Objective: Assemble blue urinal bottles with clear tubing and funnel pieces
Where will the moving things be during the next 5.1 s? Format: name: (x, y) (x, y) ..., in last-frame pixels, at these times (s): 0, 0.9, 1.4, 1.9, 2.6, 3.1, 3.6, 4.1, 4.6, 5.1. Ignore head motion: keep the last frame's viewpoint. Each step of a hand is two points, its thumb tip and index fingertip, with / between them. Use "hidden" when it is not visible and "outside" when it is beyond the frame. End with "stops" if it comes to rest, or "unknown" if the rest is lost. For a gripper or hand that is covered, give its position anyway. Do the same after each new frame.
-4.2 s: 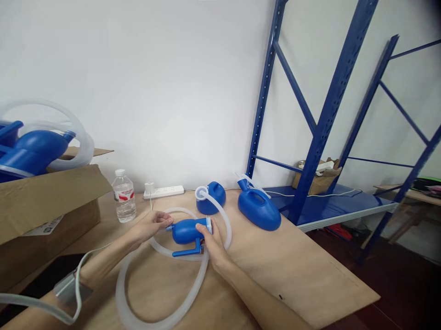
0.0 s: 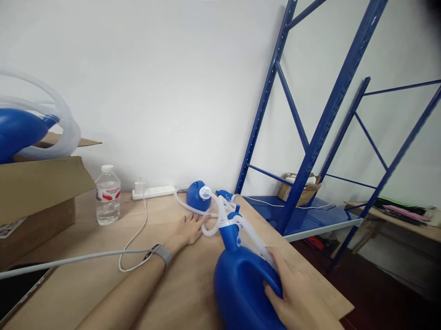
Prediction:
blue urinal bottle: (247, 289) (227, 298) (189, 268) (191, 277) (190, 269) (194, 270) (194, 271) (189, 268) (201, 259) (200, 263)
blue funnel with handle: hidden (175, 255) (154, 237) (145, 231) (146, 231) (143, 237) (127, 269) (133, 264) (127, 265) (128, 264)
clear tubing with cap: (231, 223) (170, 210) (149, 209) (130, 246) (124, 245) (123, 247) (119, 246) (117, 250) (125, 242) (123, 247)
clear plastic funnel lid: hidden (164, 280) hidden hidden hidden hidden (115, 298) (115, 293) (105, 298) (107, 296)
white plastic ring: (228, 223) (211, 223) (172, 217) (147, 258) (153, 252) (157, 252) (158, 253) (154, 258) (160, 248) (160, 252)
right hand: (271, 276)/(263, 246) (243, 254)/(239, 235) (204, 236)/(200, 219) (206, 251)/(189, 226) (172, 251)/(167, 234) (180, 240)/(172, 243) (176, 229)/(177, 216) (156, 271)/(155, 239) (165, 258)/(157, 233) (146, 262)/(158, 238)

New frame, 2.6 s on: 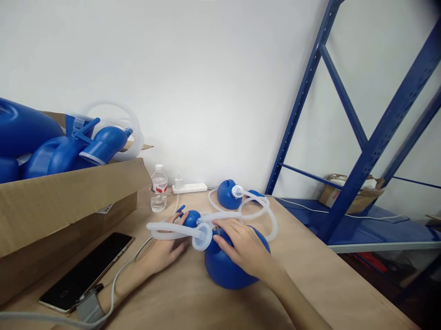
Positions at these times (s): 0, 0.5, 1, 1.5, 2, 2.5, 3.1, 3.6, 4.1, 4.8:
blue funnel with handle: (191, 221) (189, 225) (180, 249) (181, 246) (178, 246) (179, 245) (180, 245) (182, 244) (181, 241) (183, 239)
clear tubing with cap: (183, 229) (179, 230) (176, 229) (179, 232) (179, 227) (179, 231) (177, 229) (175, 221) (171, 224) (177, 217)
clear plastic funnel lid: hidden hidden (174, 269) (171, 266) (166, 267) (167, 266) (167, 265) (169, 264) (170, 260) (172, 258)
white plastic ring: (203, 238) (204, 239) (204, 241) (204, 243) (205, 236) (205, 239) (206, 238) (200, 232) (200, 224) (202, 221)
left hand: (185, 240)/(189, 214) (181, 241)/(187, 219) (175, 226)/(179, 216) (177, 221)/(182, 220) (173, 225)/(177, 215) unknown
right hand: (218, 240)/(212, 225) (222, 232)/(215, 234) (218, 222)/(217, 211) (207, 254)/(205, 228) (209, 245)/(202, 224) (195, 246)/(203, 227) (193, 242)/(206, 208) (192, 211)/(205, 192) (196, 210)/(196, 201) (196, 205)/(197, 202)

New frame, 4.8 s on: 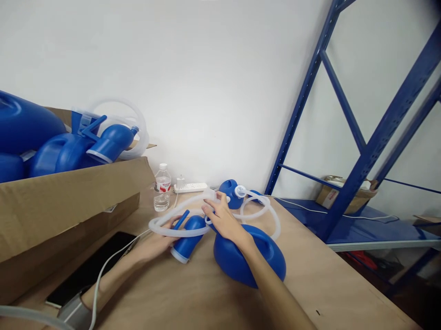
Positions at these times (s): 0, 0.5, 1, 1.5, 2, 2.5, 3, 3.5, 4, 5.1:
blue urinal bottle: (249, 255) (254, 256) (254, 253) (249, 258) (250, 252) (248, 260) (264, 251) stops
blue funnel with handle: (189, 237) (182, 226) (179, 223) (180, 223) (180, 224) (181, 224) (188, 235) (186, 235) (179, 245) (192, 233)
clear tubing with cap: (183, 215) (192, 209) (187, 213) (185, 213) (183, 213) (183, 212) (185, 210) (192, 210) (197, 223) hidden
clear plastic funnel lid: (179, 256) (166, 234) (162, 224) (161, 224) (161, 225) (162, 224) (174, 245) (171, 245) (161, 248) (175, 227)
white plastic ring: (209, 219) hidden hidden hidden hidden hidden (235, 205) stops
left hand: (184, 228)/(186, 212) (181, 226)/(184, 220) (177, 216)/(178, 211) (177, 218)/(178, 214) (178, 219)/(179, 215) (179, 217)/(172, 216) (190, 232)/(184, 232) (183, 224)/(167, 235) (174, 213)/(158, 226) (181, 225)/(170, 235)
right hand: (203, 204)/(202, 201) (210, 203)/(212, 194) (203, 217)/(204, 214) (203, 218)/(198, 216) (202, 221)/(197, 223) (205, 216)/(201, 220) (188, 253)/(183, 218) (190, 249)/(183, 232) (193, 251)/(193, 233) unknown

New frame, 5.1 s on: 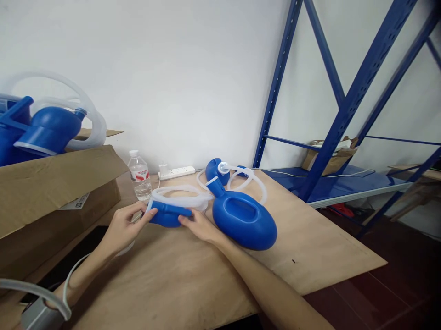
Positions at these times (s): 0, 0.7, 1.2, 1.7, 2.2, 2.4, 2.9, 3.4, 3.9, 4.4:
blue funnel with handle: (169, 214) (166, 216) (170, 216) (167, 222) (162, 213) (160, 212) (157, 210) (161, 213) (162, 217) (170, 228)
clear plastic funnel lid: (148, 212) (136, 229) (127, 241) stops

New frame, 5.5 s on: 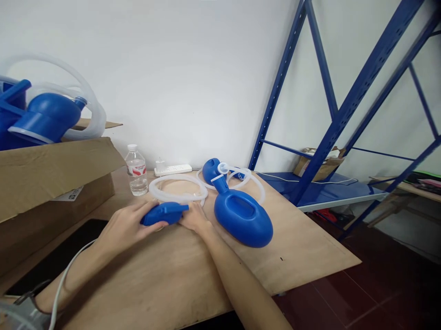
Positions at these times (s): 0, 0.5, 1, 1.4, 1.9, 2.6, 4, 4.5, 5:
blue funnel with handle: (164, 214) (167, 221) (157, 204) (159, 209) (155, 216) (163, 225) stops
white plastic ring: (217, 178) (217, 178) (217, 178) (213, 184) (207, 191) (208, 201) (204, 205) stops
left hand: (163, 219)/(159, 205) (158, 230)/(167, 220) (143, 194)/(142, 203) (152, 203)/(152, 200) (153, 208)/(155, 191) (211, 206)/(203, 210) (204, 216)/(201, 216) (194, 216)/(195, 215) (194, 214)/(195, 214)
right hand: (177, 217)/(177, 213) (180, 219)/(178, 218) (172, 213)/(178, 210) (199, 184)/(199, 182) (209, 206)/(212, 193) (207, 210)/(210, 197) (199, 217)/(205, 197) (202, 218)/(203, 200) (201, 219)/(204, 201)

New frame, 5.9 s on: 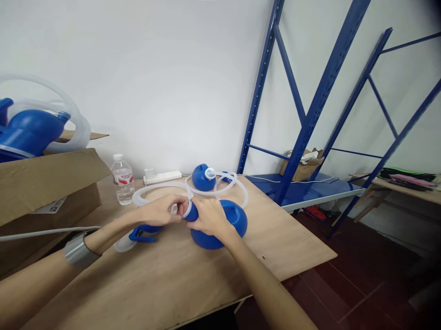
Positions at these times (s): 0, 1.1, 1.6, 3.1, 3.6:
white plastic ring: (187, 209) (187, 209) (187, 209) (166, 265) (172, 214)
left hand: (180, 218)/(182, 215) (177, 219)/(179, 216) (180, 219)/(181, 218) (162, 287)/(173, 264) (168, 219)/(174, 204)

